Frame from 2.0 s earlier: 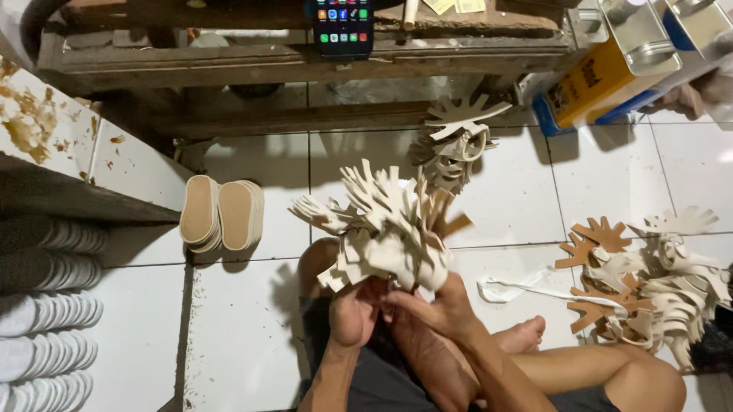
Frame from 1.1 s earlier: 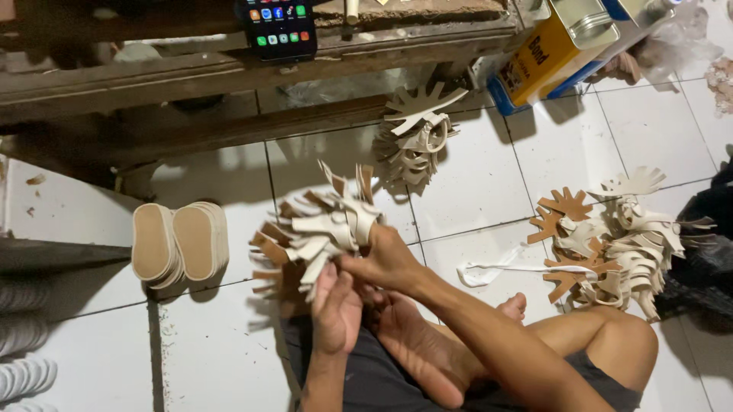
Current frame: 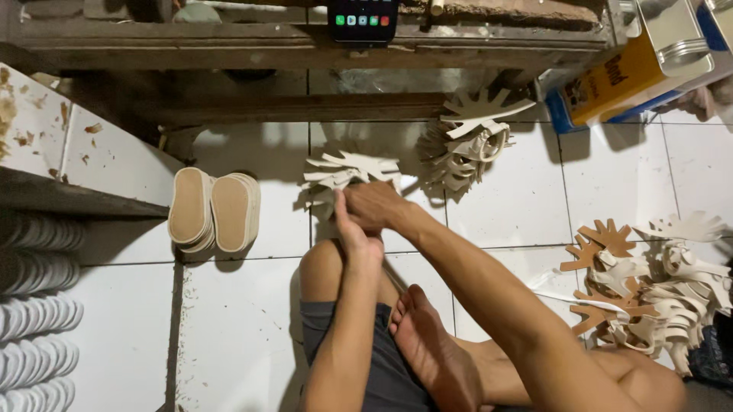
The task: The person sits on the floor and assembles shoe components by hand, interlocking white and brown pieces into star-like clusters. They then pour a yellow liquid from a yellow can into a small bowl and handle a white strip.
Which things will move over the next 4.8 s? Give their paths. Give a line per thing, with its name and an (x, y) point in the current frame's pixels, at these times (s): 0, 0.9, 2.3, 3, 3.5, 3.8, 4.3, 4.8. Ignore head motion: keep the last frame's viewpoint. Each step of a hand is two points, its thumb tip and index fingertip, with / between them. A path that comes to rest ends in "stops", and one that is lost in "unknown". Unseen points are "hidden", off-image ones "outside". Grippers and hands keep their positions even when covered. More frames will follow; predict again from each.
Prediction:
bundle of cream sandal uppers: (353, 177) (349, 163) stops
bundle of cream sandal uppers: (609, 265) (609, 265) (609, 265) (606, 275) (562, 258) (531, 279) (504, 274) (474, 279)
stack of tan insoles: (234, 213) (234, 213) (227, 283) (221, 285) (217, 286) stops
left hand: (334, 193)/(354, 186) (297, 169)/(275, 143) (246, 234)/(225, 207) (626, 320)/(661, 303) (567, 273)/(561, 264) (527, 268)/(533, 274) (528, 305)/(524, 303) (500, 298)/(490, 294)
right hand: (344, 213)/(356, 208) (381, 232)/(383, 216) (470, 318)/(470, 307) (633, 348)/(645, 352) (623, 347)/(627, 358) (603, 327)/(612, 329) (547, 334)/(557, 324) (558, 341)/(560, 322)

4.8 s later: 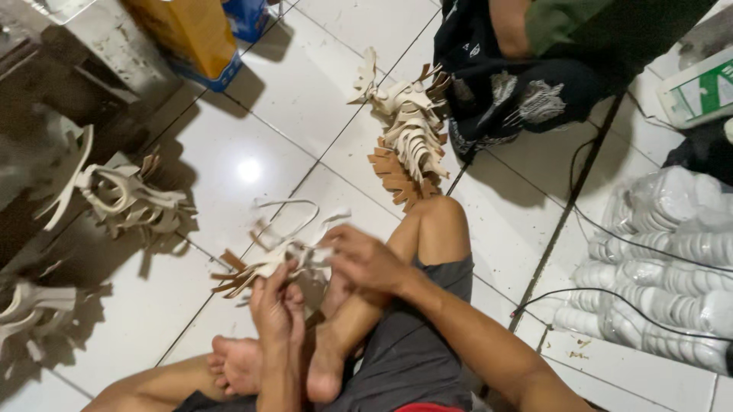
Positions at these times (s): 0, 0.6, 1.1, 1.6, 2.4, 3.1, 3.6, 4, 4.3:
bundle of cream sandal uppers: (273, 263) (272, 268) (276, 270) (276, 268) (274, 265) (265, 228) (274, 261) (242, 304) (233, 330)
left hand: (281, 267)/(277, 269) (298, 282)/(301, 280) (302, 282)/(305, 278) (303, 281)/(308, 277) (299, 280)/(301, 277) (275, 256)/(292, 247) (251, 282)/(276, 271) (220, 324)/(230, 310) (213, 356)/(231, 340)
right hand: (333, 257)/(324, 242) (386, 114)/(398, 111) (400, 83)/(404, 81) (414, 96)/(425, 99) (448, 91)/(449, 77) (298, 248)/(301, 225) (287, 265)/(293, 260) (202, 298)/(243, 303) (194, 322)/(236, 330)

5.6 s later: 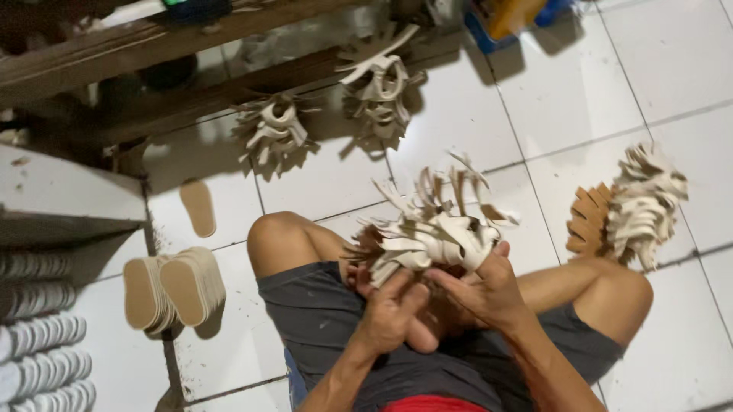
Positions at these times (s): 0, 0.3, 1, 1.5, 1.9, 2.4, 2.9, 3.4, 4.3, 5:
bundle of cream sandal uppers: (278, 132) (278, 132) (270, 141) (234, 156) (276, 148) (265, 143) stops
bundle of cream sandal uppers: (433, 235) (417, 220) (384, 191) (314, 125) (323, 133) stops
bundle of cream sandal uppers: (632, 212) (632, 212) (632, 212) (632, 212) (632, 212) (632, 212) (631, 225) (625, 223) (552, 228) (530, 209)
single cream fringed sandal upper: hidden hidden hidden hidden hidden hidden (668, 173) (665, 195) (595, 173) (617, 150)
left hand: (426, 292)/(428, 270) (442, 295)/(417, 230) (288, 156)/(290, 135) (266, 168)/(225, 138) (283, 163)/(284, 130) (423, 220)/(412, 190) (656, 302)/(638, 292) (619, 206)/(623, 212) (509, 208)/(513, 215) (491, 198)/(494, 202)
right hand: (427, 274)/(433, 249) (416, 251)/(416, 234) (380, 211)/(380, 196) (331, 157)/(306, 144) (317, 162)/(327, 161) (561, 204)/(569, 192) (652, 201)/(663, 195) (657, 213)/(662, 222) (575, 215)/(587, 228) (606, 162)/(619, 187)

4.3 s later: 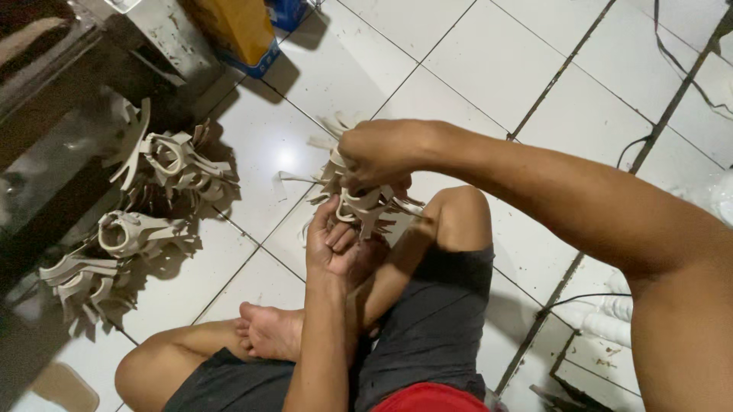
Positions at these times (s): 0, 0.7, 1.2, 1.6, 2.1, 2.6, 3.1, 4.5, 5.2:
bundle of cream sandal uppers: (361, 200) (341, 193) (321, 193) (312, 236) (286, 237) (267, 243) (280, 242) (240, 282) outside
single cream fringed sandal upper: (340, 147) (321, 128) (280, 110) (58, 194) (83, 212) stops
left hand: (333, 200)/(339, 203) (304, 205)/(310, 207) (297, 210)/(300, 213) (292, 243)/(295, 259) (274, 249)/(279, 256) (277, 264)/(280, 262) (296, 272)/(304, 268) (254, 307)/(263, 321) outside/(28, 381)
right hand: (349, 188)/(371, 189) (312, 145)/(346, 154) (280, 132)/(301, 136) (136, 246)/(118, 240) (167, 231)/(159, 221) (320, 243)/(324, 234) (327, 254)/(323, 228) (250, 281)/(247, 270) (61, 404)/(24, 407)

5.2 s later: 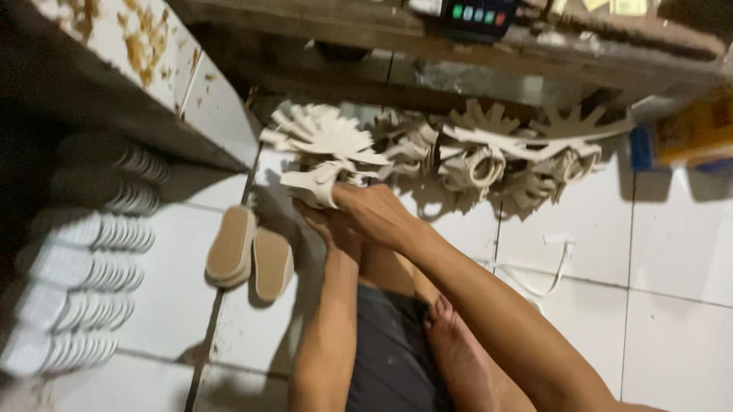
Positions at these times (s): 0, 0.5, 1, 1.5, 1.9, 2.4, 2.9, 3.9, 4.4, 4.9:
white fabric strip: (536, 280) (536, 280) (536, 280) (536, 280) (536, 280) (536, 280) (520, 296) (634, 340) (644, 363) (644, 363)
small steel bowl: hidden hidden hidden hidden hidden hidden hidden (603, 292) (566, 300) (551, 287)
yellowish glue cup: hidden hidden hidden hidden hidden hidden hidden (571, 293) (527, 280) (517, 275)
left hand: (297, 191)/(320, 169) (313, 190)/(319, 183) (342, 92)/(327, 95) (359, 55)/(342, 46) (367, 55)/(345, 41) (345, 51)/(319, 21) (320, 64)/(273, 25) (558, 304)/(564, 258) (497, 248)/(486, 230) (488, 260)/(489, 260)
right hand: (338, 218)/(328, 195) (318, 166)/(332, 169) (396, 195)/(401, 174) (499, 332)/(508, 316) (502, 319)/(507, 305) (511, 322)/(515, 310) (518, 313)/(527, 299) (657, 337)/(665, 324) (516, 310)/(571, 265) (502, 295)/(544, 255)

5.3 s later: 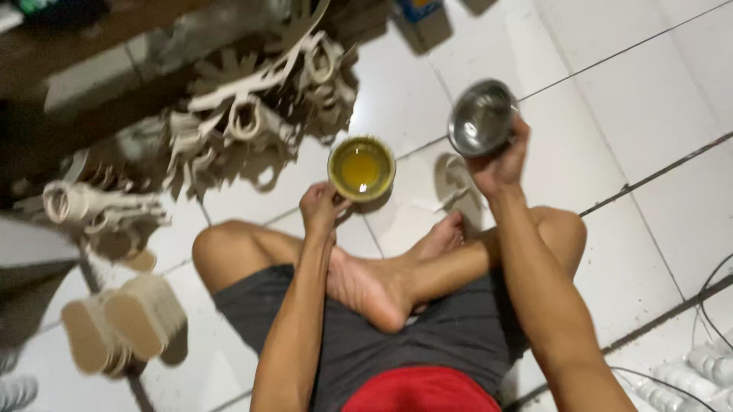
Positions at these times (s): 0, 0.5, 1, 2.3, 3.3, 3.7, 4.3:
white fabric strip: (455, 185) (455, 185) (463, 182) (472, 62) (447, 161) (428, 173) outside
small steel bowl: (482, 117) (555, 150) (555, 161) stops
left hand: (332, 184)/(336, 185) (332, 183)/(336, 183) (328, 184)/(332, 180) (289, 32)/(302, 32) (412, 69)/(412, 40) (431, 193)/(442, 184) (269, 6)/(255, 17)
right hand: (513, 118)/(484, 103) (591, 141)/(557, 136) (457, 203)/(466, 175) (616, 90)/(597, 94) (465, 183)/(448, 186) (432, 195)/(426, 168) (346, 12)/outside

